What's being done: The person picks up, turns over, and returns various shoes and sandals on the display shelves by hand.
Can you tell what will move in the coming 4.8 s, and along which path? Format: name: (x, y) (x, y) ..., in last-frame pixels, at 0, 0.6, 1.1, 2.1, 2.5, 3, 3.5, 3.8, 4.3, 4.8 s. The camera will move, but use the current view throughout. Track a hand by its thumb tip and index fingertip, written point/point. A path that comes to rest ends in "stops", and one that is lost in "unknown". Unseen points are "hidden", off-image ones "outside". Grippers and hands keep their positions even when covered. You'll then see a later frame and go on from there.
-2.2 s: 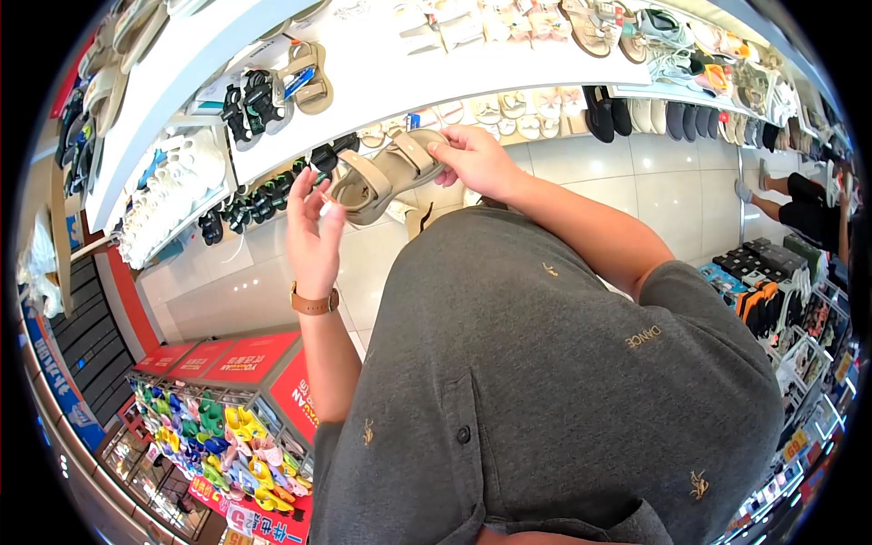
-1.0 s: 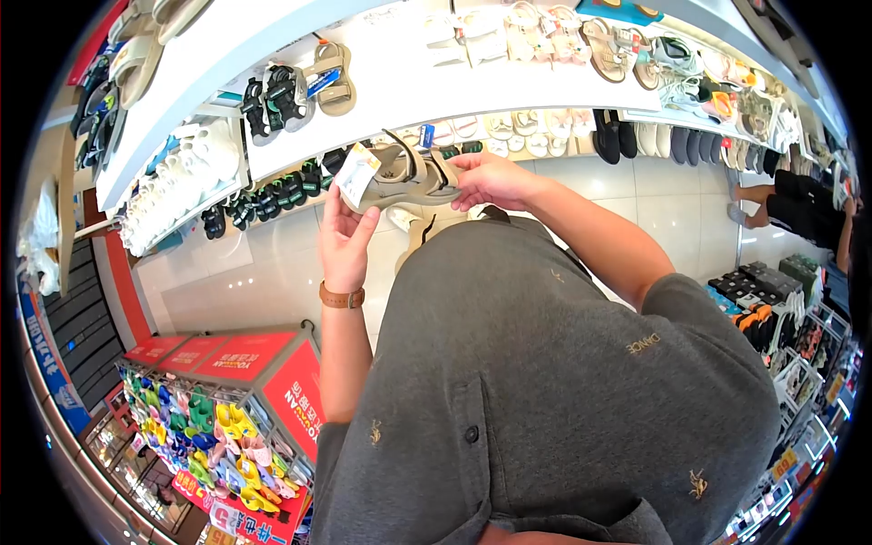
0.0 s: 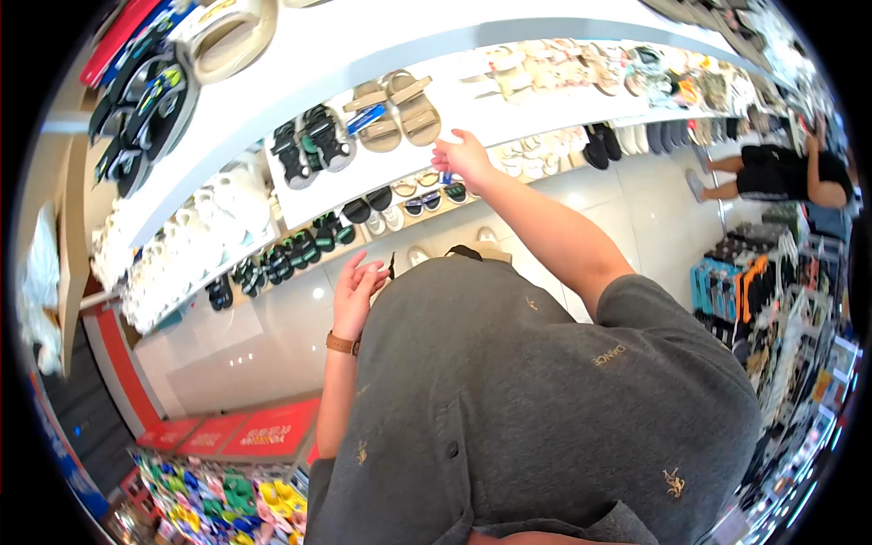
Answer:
pink child's sandal with bow: (556, 67) (556, 67) (556, 67) (600, 158) (604, 157) (601, 149) (595, 162) (593, 162) (603, 160) (606, 156)
left hand: (370, 268)/(367, 252) (452, 229)/(454, 220) (497, 218)/(494, 210) (581, 181)/(592, 142) (586, 176)/(594, 138) (576, 174)/(584, 157) (563, 157)/(564, 154) (563, 153)/(561, 151) (577, 163)/(578, 157) (577, 168)/(589, 157)
right hand: (436, 142)/(450, 135) (554, 177)/(545, 179) (564, 87)/(554, 90) (613, 140)/(605, 152) (609, 137)/(600, 147) (602, 128)/(598, 144) (597, 139)/(596, 155) stops

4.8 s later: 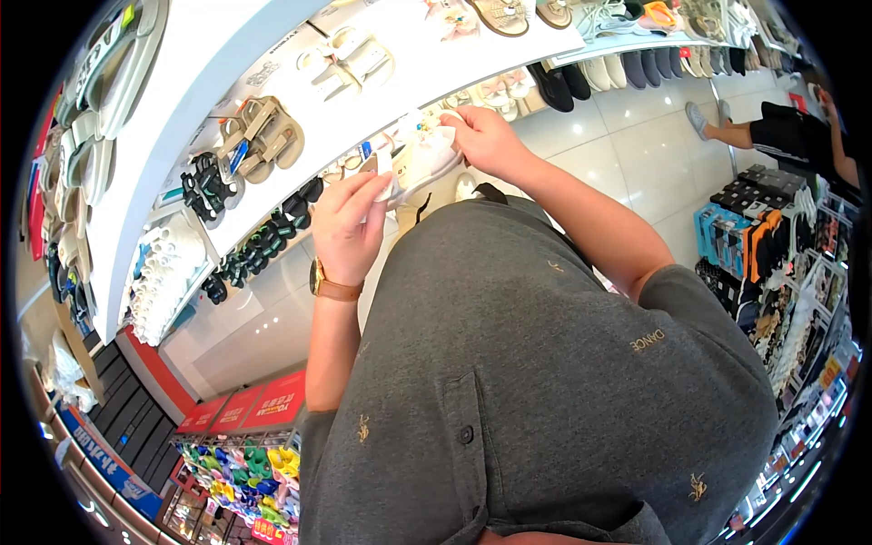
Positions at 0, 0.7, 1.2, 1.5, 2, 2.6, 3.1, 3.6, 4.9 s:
pink child's sandal with bow: (421, 161) (417, 159) (404, 164) (408, 133) (409, 36) stops
pink child's sandal with bow: (452, 19) (452, 19) (452, 19) (452, 19) (452, 19) (440, 12) (431, 122) (408, 164) (422, 167)
left hand: (379, 192)/(386, 176) (387, 199)/(374, 171) (411, 200)/(397, 157) (388, 197)/(328, 162) (394, 232)/(362, 203) (385, 237)/(365, 212) (371, 214)/(339, 183) (388, 185)/(361, 161) (378, 186)/(371, 167)
right hand: (444, 121)/(451, 139) (441, 122)/(445, 137) (428, 155)/(423, 141) (458, 125)/(448, 119) (425, 54)/(424, 53) (460, 27)/(452, 36) (483, 125)/(472, 117) (461, 159)/(448, 152) (468, 164)/(466, 165)

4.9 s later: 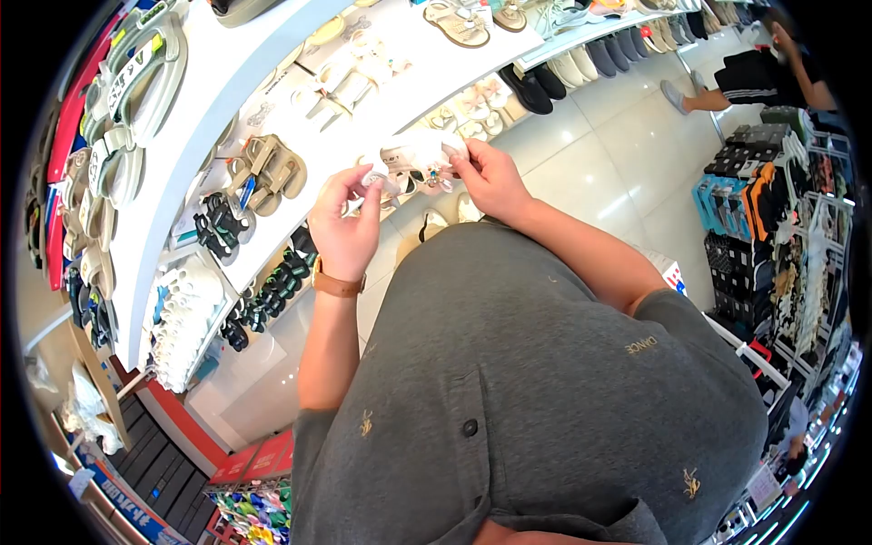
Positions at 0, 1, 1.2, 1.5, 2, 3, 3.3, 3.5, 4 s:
pink child's sandal with bow: (413, 163) (365, 192) (371, 183) (416, 120) (419, 43) stops
tan sandal with cream bow: (456, 25) (456, 25) (456, 25) (456, 25) (456, 25) (456, 25) (456, 25) (456, 27) (500, 26)
left hand: (377, 184)/(369, 168) (350, 201)/(335, 157) (355, 177)/(349, 149) (347, 165)/(347, 146) (352, 216)/(353, 201) (384, 175)/(389, 164) (403, 147)/(405, 140) (417, 138)/(418, 131) (460, 102)/(449, 92)
right hand: (455, 160)/(454, 162) (437, 181)/(424, 180) (434, 182)/(425, 175) (460, 133)/(452, 126) (438, 52)/(437, 49) (489, 41)/(488, 46) (471, 23)/(468, 29) (462, 27)/(463, 32) (522, 37)/(515, 35)

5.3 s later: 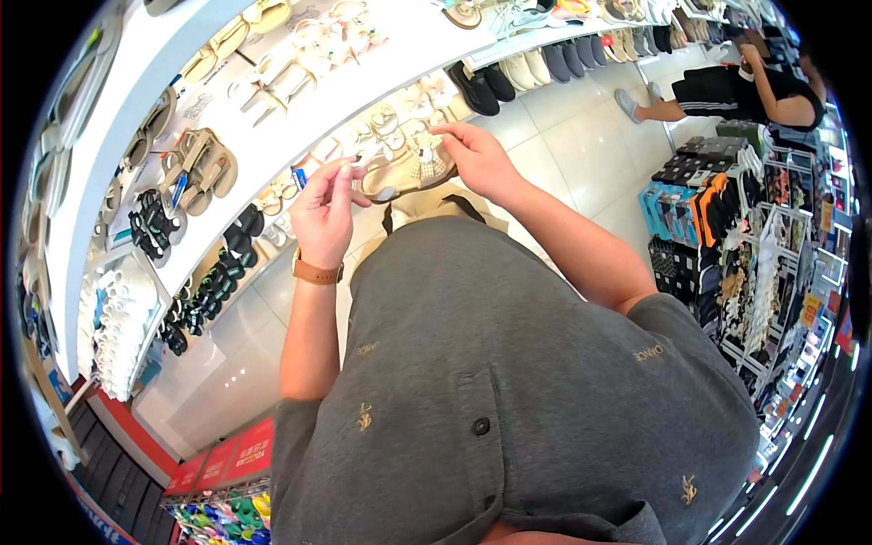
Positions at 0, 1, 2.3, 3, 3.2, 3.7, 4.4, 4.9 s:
tan sandal with cream bow: (406, 169) (369, 176) (390, 159) (394, 159) (403, 161) (405, 165) (388, 180) (382, 182)
left hand: (347, 171)/(355, 160) (352, 206)/(334, 176) (354, 192)/(348, 165) (367, 193)/(363, 168) (376, 196)/(377, 168) (378, 199)/(372, 181) (361, 216)/(358, 197) (361, 215)/(355, 210)
right hand: (444, 139)/(431, 137) (395, 160)/(381, 148) (425, 128)/(409, 128) (430, 131)/(415, 128) (439, 134)/(425, 132) (442, 138)/(425, 137) (422, 150)/(407, 147) (415, 154)/(400, 151)

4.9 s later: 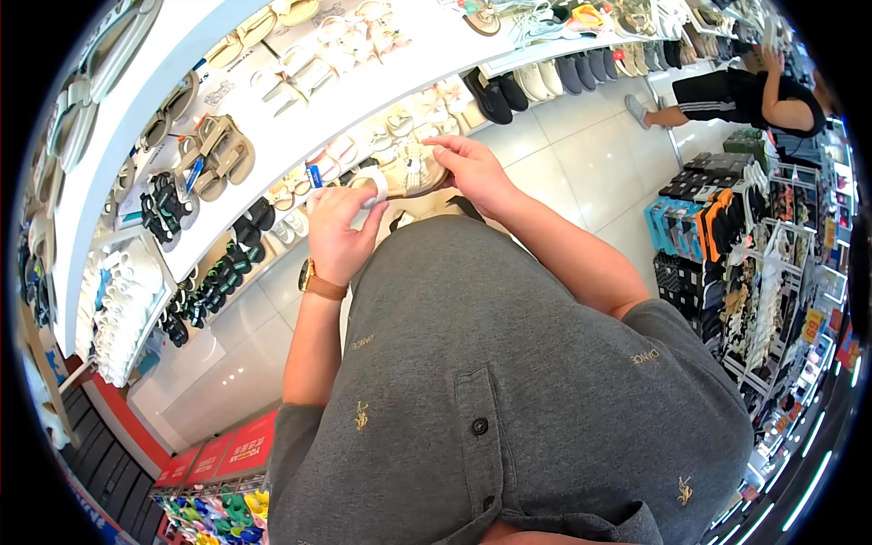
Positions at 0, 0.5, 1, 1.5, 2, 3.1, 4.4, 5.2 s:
tan sandal with cream bow: (402, 174) (425, 121) (423, 18) stops
tan bow sandal with teal stuffing: (480, 16) (480, 16) (480, 16) (480, 16) (472, 9) (503, 43) (413, 149) (419, 145)
left hand: (380, 204)/(375, 197) (387, 187)/(379, 159) (394, 184)/(386, 160) (399, 173)/(390, 152) (406, 175)/(397, 156) (388, 169)/(379, 150) (377, 134)/(371, 123) (379, 129)/(379, 132)
right hand: (435, 149)/(420, 146) (456, 125)/(448, 119) (440, 32)/(434, 28) (499, 31)/(499, 33) (478, 21)/(496, 25) (523, 65)/(523, 49) (444, 156)/(428, 137) (452, 150)/(436, 127)

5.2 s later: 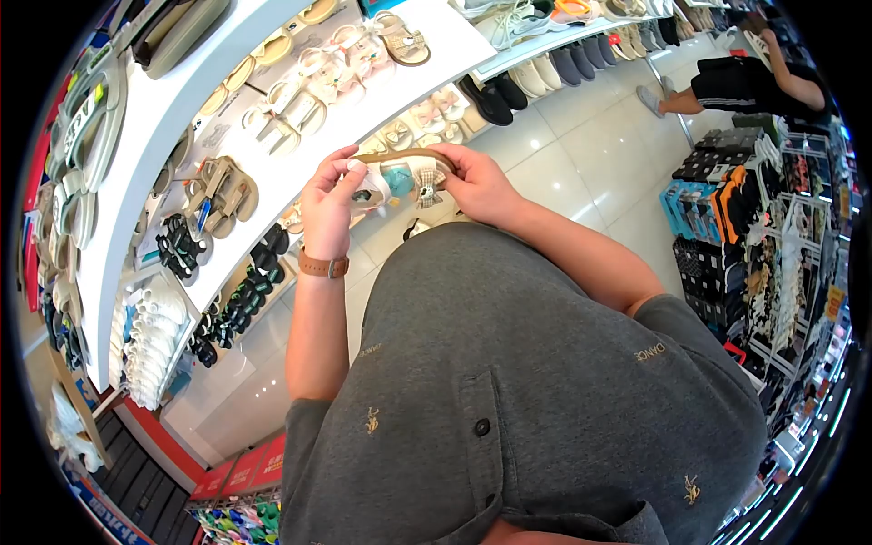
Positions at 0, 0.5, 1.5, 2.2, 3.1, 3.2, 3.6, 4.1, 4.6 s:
tan bow sandal with teal stuffing: (401, 177) (411, 157) (456, 24) (444, 18) stops
left hand: (360, 167)/(361, 170) (377, 154)/(376, 155) (386, 171)/(391, 170) (422, 184)/(427, 184) (472, 240)/(472, 241) (482, 243)/(483, 244) (432, 241)/(434, 242) (443, 247)/(443, 250) (491, 272)/(487, 273)
right hand: (436, 176)/(418, 154) (446, 159)/(429, 142) (472, 37)/(469, 32) (481, 56)/(493, 42) (548, 280)/(560, 278) (552, 284)/(564, 282) (538, 276)/(548, 273) (546, 286)/(551, 287) (549, 331)/(550, 335)

